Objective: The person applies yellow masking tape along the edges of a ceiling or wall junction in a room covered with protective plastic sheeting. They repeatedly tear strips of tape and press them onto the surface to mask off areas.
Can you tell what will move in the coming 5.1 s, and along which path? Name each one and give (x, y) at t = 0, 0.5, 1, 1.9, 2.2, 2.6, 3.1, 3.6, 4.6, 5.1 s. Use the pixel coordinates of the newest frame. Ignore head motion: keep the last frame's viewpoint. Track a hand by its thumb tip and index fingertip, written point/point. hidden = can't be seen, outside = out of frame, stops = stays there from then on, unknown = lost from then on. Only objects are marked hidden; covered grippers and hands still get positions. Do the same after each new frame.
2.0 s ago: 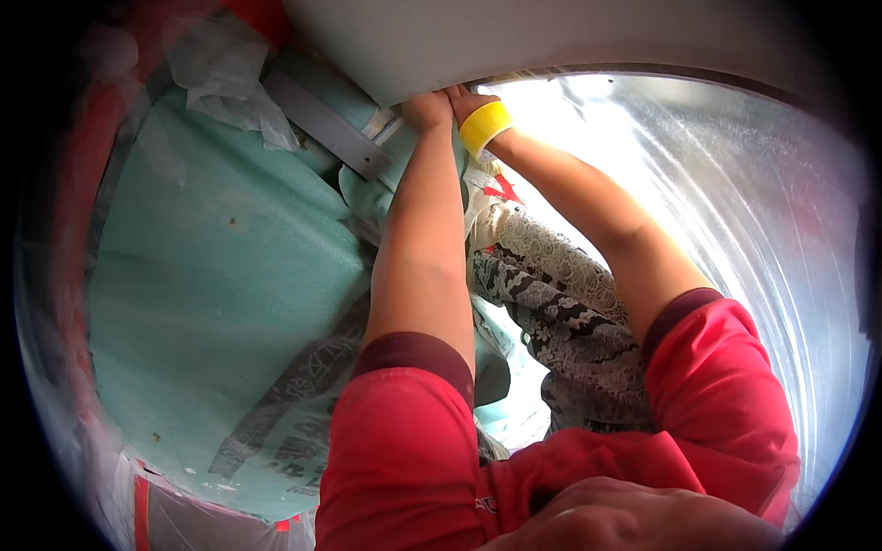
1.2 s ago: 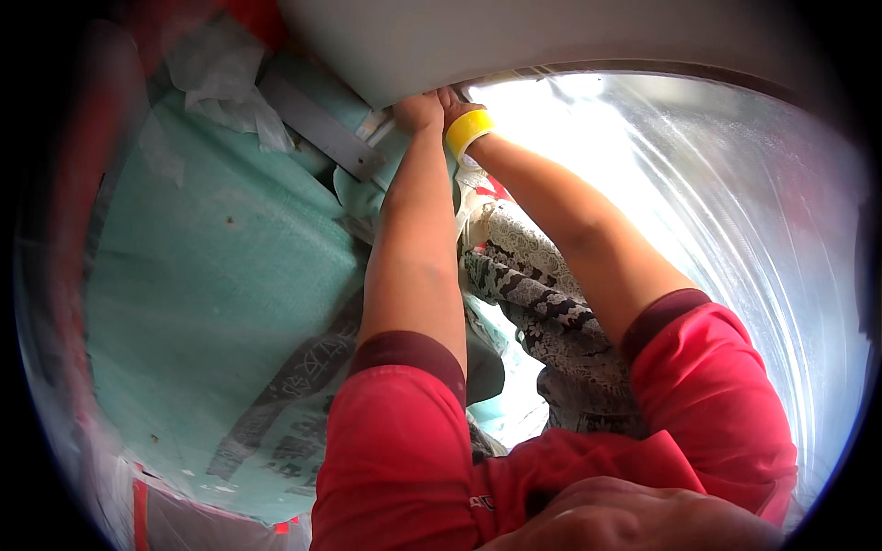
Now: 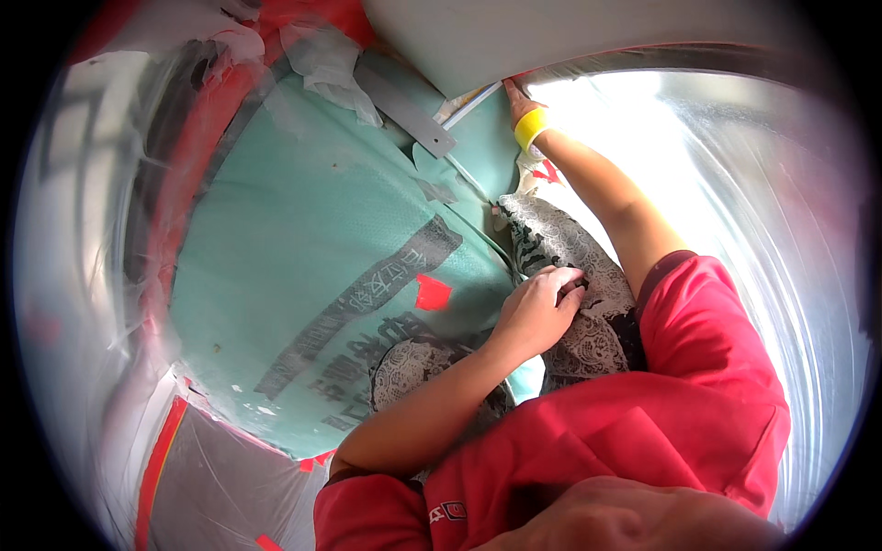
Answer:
yellow tape roll: (532, 127) (545, 138) (526, 123) (531, 211) (501, 198) (506, 193) (484, 183) (476, 177) (509, 211) (514, 223)
left hand: (578, 290)/(575, 272) (582, 305)/(574, 293) (575, 308)/(566, 299) (524, 242)/(506, 216) (503, 229)/(491, 224) (501, 223)/(491, 220) (495, 220)/(480, 217) (486, 218)/(475, 211) (510, 232)/(517, 220) (507, 245)/(503, 238)
right hand: (524, 116)/(511, 76) (532, 101)/(520, 66) (516, 104)/(508, 75) (476, 183)/(460, 167) (476, 223)/(443, 206) (498, 212)/(479, 199) (510, 206)/(479, 197) (505, 212)/(479, 189) (523, 215)/(496, 207) (519, 225)/(488, 218)

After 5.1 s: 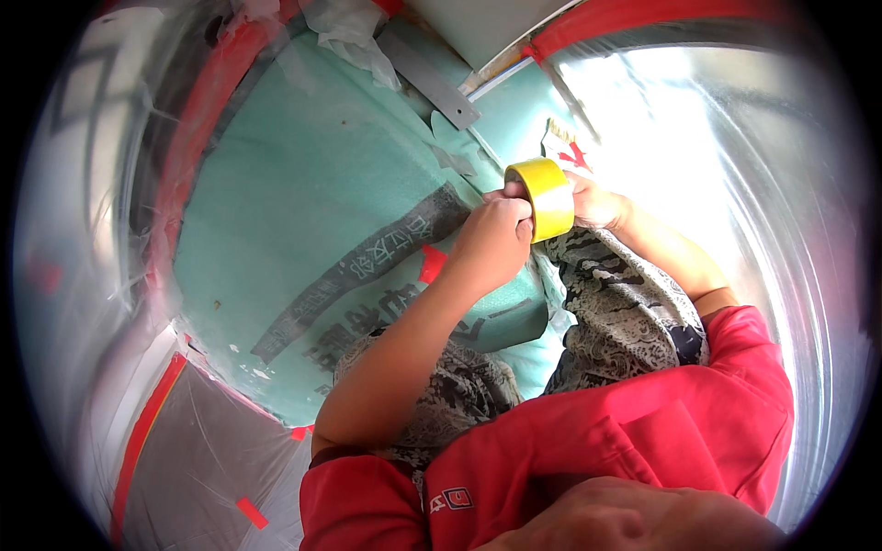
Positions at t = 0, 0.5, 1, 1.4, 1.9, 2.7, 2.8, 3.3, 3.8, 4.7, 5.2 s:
yellow tape roll: (540, 200) (542, 198) (577, 213) (587, 223) (584, 226) (596, 169) (590, 174) (569, 116) (567, 189) (569, 104) (577, 84)
left hand: (529, 223)/(527, 216) (535, 211)/(528, 204) (530, 96)/(533, 94) (523, 48)/(524, 49) (526, 48)/(526, 50) (542, 49)/(538, 47) (541, 48)/(537, 45) (540, 49)/(536, 45) (544, 48)/(542, 42) (535, 47)/(530, 45) (527, 44)/(530, 41)
right hand: (545, 202)/(512, 192) (548, 196)/(491, 173) (592, 229)/(567, 234) (605, 249)/(556, 261) (590, 251)/(558, 271) (610, 166)/(561, 171) (609, 177)/(567, 198) (545, 100)/(539, 100) (577, 203)/(552, 265) (544, 53)/(544, 66) (534, 51)/(535, 49)

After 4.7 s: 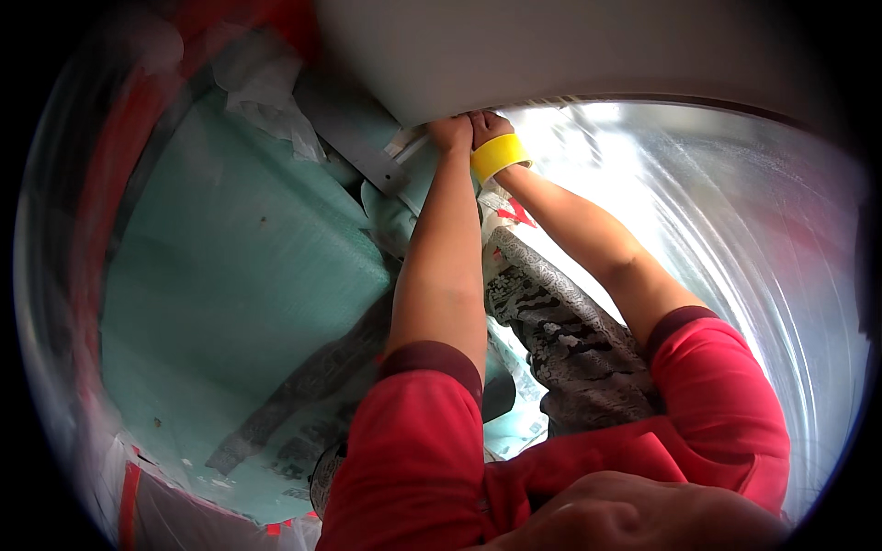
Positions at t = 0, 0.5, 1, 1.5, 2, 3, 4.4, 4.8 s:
yellow tape roll: (499, 157) (508, 136) (487, 125) (471, 124) (488, 127) (511, 146) (506, 150) (490, 139)
left hand: (459, 97)/(455, 95) (454, 96)/(456, 92) (427, 93)/(438, 81) (430, 96)/(432, 85) (428, 91)/(439, 80) (450, 100)/(453, 99) (465, 97)/(463, 104) (472, 96)/(468, 105)
right hand: (473, 105)/(472, 118) (463, 104)/(464, 101) (461, 106)/(461, 101) (458, 106)/(454, 98) (460, 115)/(455, 105) (465, 107)/(454, 102) (479, 111)/(476, 108) (475, 97)/(470, 102)

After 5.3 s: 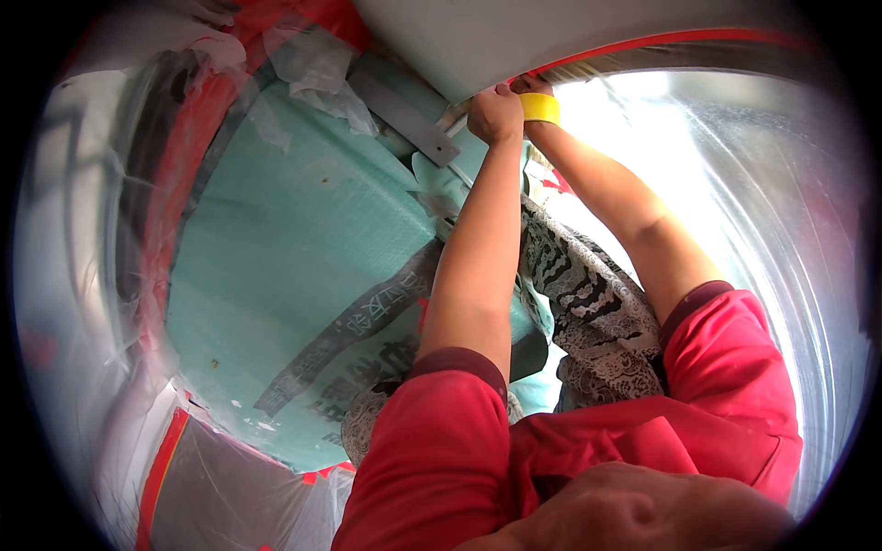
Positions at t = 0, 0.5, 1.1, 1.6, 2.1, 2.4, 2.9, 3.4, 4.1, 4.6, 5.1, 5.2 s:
yellow tape roll: (539, 110) (536, 142) (546, 149) (550, 150) (548, 119) (544, 109) (547, 104) (538, 153) (533, 129) (537, 141) (527, 131) (522, 126)
small red tape scrap: hidden hidden hidden hidden (488, 88) (488, 87) (482, 93) (477, 99) (521, 254) hidden hidden hidden
left hand: (502, 80)/(501, 91) (497, 79)/(494, 86) (484, 78)/(482, 72) (497, 69)/(493, 61) (497, 66)/(492, 61) (495, 67)/(497, 63) (481, 61)/(487, 45) (473, 94)/(477, 88) (513, 262)/(516, 245) (482, 230)/(492, 238) (493, 239)/(504, 221) (488, 233)/(496, 215)
right hand: (516, 71)/(509, 79) (511, 92)/(505, 96) (526, 92)/(518, 94) (521, 91)/(515, 89) (508, 82)/(503, 64) (512, 89)/(508, 63) (508, 81)/(507, 61) (515, 113)/(502, 98) (514, 101)/(502, 75) (526, 92)/(525, 59) (510, 95)/(505, 62) (504, 95)/(498, 67)

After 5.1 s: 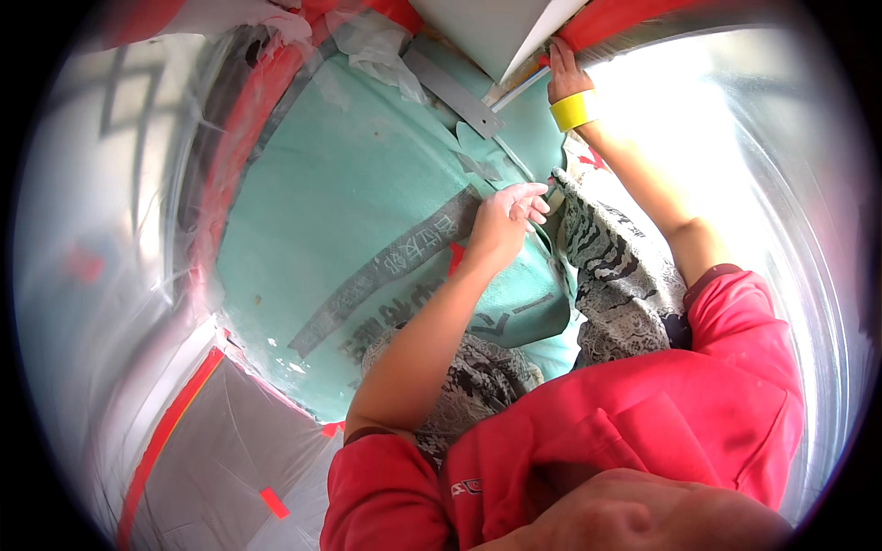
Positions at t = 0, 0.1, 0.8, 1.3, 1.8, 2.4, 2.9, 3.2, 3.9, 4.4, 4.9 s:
yellow tape roll: (576, 110) (572, 106) (574, 155) (560, 186) (538, 192) (546, 150) (460, 124) (450, 121) (447, 144) (472, 138) (465, 183)
small red tape scrap: hidden hidden (402, 157) (419, 171) (437, 188) hidden hidden hidden hidden hidden hidden
left hand: (529, 198)/(542, 184) (524, 191)/(534, 177) (397, 154)/(406, 133) (371, 145)/(394, 127) (389, 141)/(460, 113) (507, 171)/(499, 142) (459, 158)/(453, 149) (454, 157)/(446, 150) (403, 147)/(417, 141) (421, 145)/(422, 149) (408, 139)/(427, 162)
right hand: (561, 75)/(555, 45) (556, 76)/(550, 50) (534, 122)/(518, 111) (495, 148)/(467, 148) (455, 181)/(439, 180) (474, 102)/(450, 94) (490, 151)/(449, 141) (487, 171)/(464, 145) (485, 176)/(470, 156) (490, 138)/(471, 142) (494, 164)/(460, 162)

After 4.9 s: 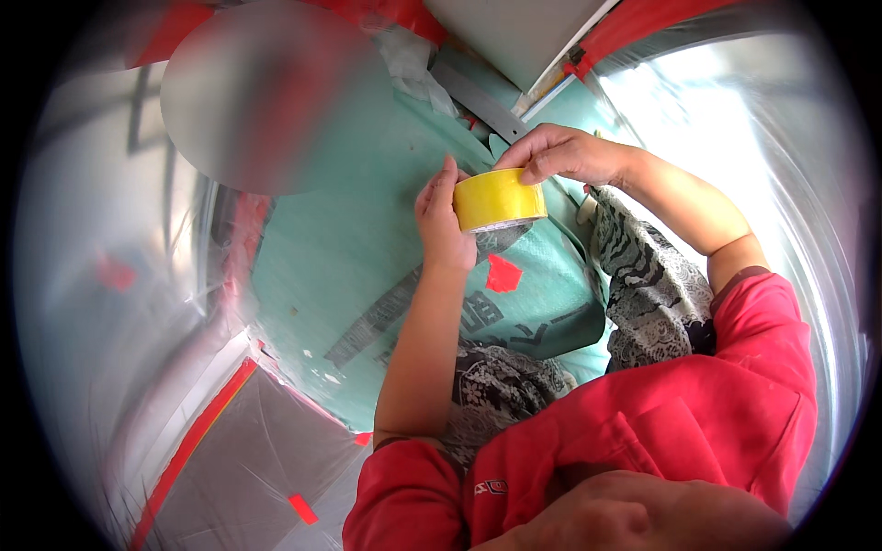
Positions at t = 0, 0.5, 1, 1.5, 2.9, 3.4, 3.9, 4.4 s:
yellow tape roll: (499, 201) (502, 187) (513, 167) (484, 195) (628, 237) (600, 265) (587, 259) (475, 183)
long clear tape strip: hidden hidden hidden hidden (423, 348) (409, 465) (406, 463) (396, 457)
left hand: (441, 160)/(461, 181) (428, 163)/(444, 160) (490, 175)/(482, 174) (420, 180)/(418, 181) (258, 408)/(254, 420) (241, 464)/(244, 471) (235, 448)/(239, 451) (242, 449)/(250, 449)
right hand: (526, 183)/(493, 180) (528, 195)/(490, 172) (523, 194)/(493, 166) (513, 215)/(470, 159) (618, 260)/(596, 240) (602, 345)/(599, 366) (608, 353)/(584, 367) (476, 242)/(482, 219)

